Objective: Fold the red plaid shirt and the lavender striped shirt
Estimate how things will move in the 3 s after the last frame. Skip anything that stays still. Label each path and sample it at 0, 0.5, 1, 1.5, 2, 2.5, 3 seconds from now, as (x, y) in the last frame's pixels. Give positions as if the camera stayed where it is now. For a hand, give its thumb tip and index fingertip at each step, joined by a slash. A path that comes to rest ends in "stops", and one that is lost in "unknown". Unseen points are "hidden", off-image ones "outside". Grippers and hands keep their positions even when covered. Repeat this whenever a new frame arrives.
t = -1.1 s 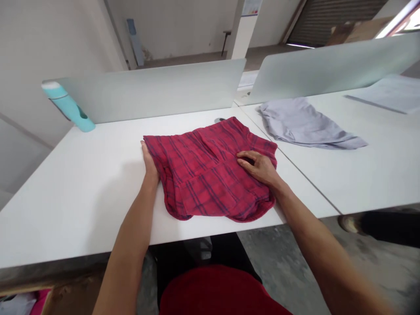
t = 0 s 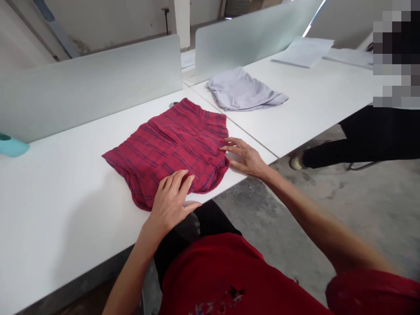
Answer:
left hand: (195, 198)/(193, 178) (203, 186)/(200, 177) (192, 174)/(192, 172) (187, 170)/(192, 169) (187, 176)/(195, 166) (199, 173)/(197, 168) (192, 169)/(193, 170)
right hand: (226, 160)/(218, 150) (221, 166)/(215, 153) (217, 156)/(218, 158) (217, 153)/(213, 148) (219, 152)/(215, 154) (220, 156)/(215, 157) (213, 162)/(213, 161)

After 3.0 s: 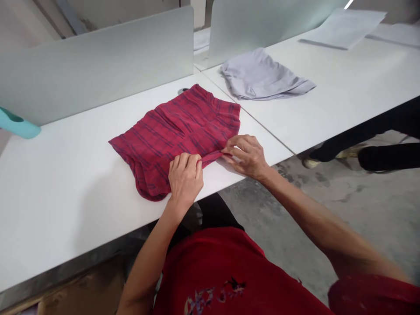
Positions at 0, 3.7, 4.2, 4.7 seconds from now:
red plaid shirt: (176, 136) (217, 116) (187, 197) (177, 159)

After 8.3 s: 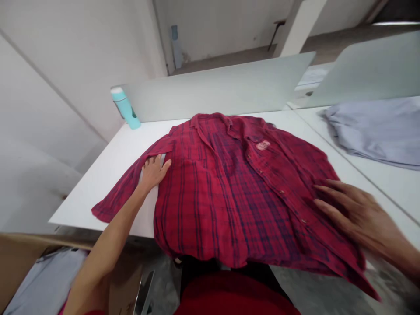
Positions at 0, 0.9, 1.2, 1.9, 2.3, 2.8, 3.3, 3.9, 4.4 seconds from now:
red plaid shirt: (236, 184) (225, 181) (231, 180) (231, 180) (231, 180) (232, 186) (229, 179) (224, 178) (224, 179)
left hand: (167, 162)/(161, 156) (157, 137)/(158, 141) (159, 146)/(157, 146) (183, 204)/(181, 194) (163, 222)/(159, 217) (154, 218)/(155, 218) (157, 208)/(158, 209) stops

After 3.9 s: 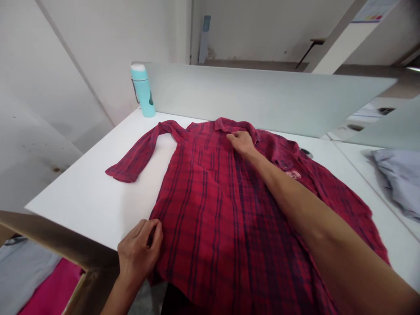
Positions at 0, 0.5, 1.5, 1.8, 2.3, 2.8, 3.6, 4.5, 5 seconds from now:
red plaid shirt: (243, 201) (242, 202) (243, 194) (248, 199) (260, 213) (258, 225) (251, 221) stops
left hand: (158, 223)/(160, 224) (158, 225)/(159, 226) (155, 221)/(154, 221) (153, 220)/(153, 221) (158, 240)/(159, 234) (128, 279)/(125, 268) (143, 229)/(137, 229) (140, 224)/(140, 224) (125, 223)/(127, 224)
right hand: (228, 136)/(228, 142) (221, 140)/(221, 135) (233, 137)/(235, 131) (250, 174)/(246, 172) (256, 191)/(252, 184) (262, 204)/(256, 195) (247, 216)/(244, 207) stops

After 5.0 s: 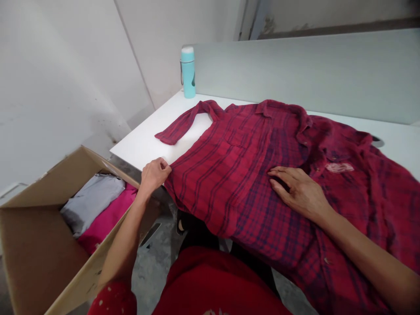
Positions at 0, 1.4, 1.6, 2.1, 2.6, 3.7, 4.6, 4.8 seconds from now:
left hand: (167, 169)/(167, 171) (196, 144)/(195, 143) (195, 142)/(194, 142) (195, 136)/(191, 139) (217, 118)/(209, 124) (236, 141)/(235, 130) (253, 156)/(258, 144) (255, 168)/(261, 158)
right hand: (271, 181)/(266, 176) (272, 179)/(265, 175) (272, 179)/(265, 175) (273, 178)/(266, 175) (274, 177)/(266, 174) (273, 176)/(265, 172) (276, 174)/(268, 169) (299, 164)/(291, 159)

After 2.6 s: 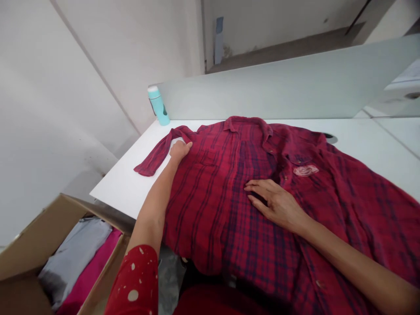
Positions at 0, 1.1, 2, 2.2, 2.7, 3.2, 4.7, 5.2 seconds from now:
red plaid shirt: (249, 192) (249, 196) (249, 196) (249, 196) (250, 199) (243, 200) (244, 192) (245, 193)
left hand: (191, 143)/(186, 149) (212, 162)/(210, 151) (228, 176)/(230, 162) (230, 189)/(235, 176) (273, 169)/(268, 156) (272, 139)/(261, 131) (272, 118)/(268, 122) (269, 123)/(266, 122)
right hand: (250, 195)/(243, 192) (250, 194)/(242, 190) (251, 191)/(244, 187) (268, 179)/(261, 173) (316, 149)/(309, 146) (320, 134)/(324, 138) (320, 136)/(322, 136) (326, 152)/(349, 158)

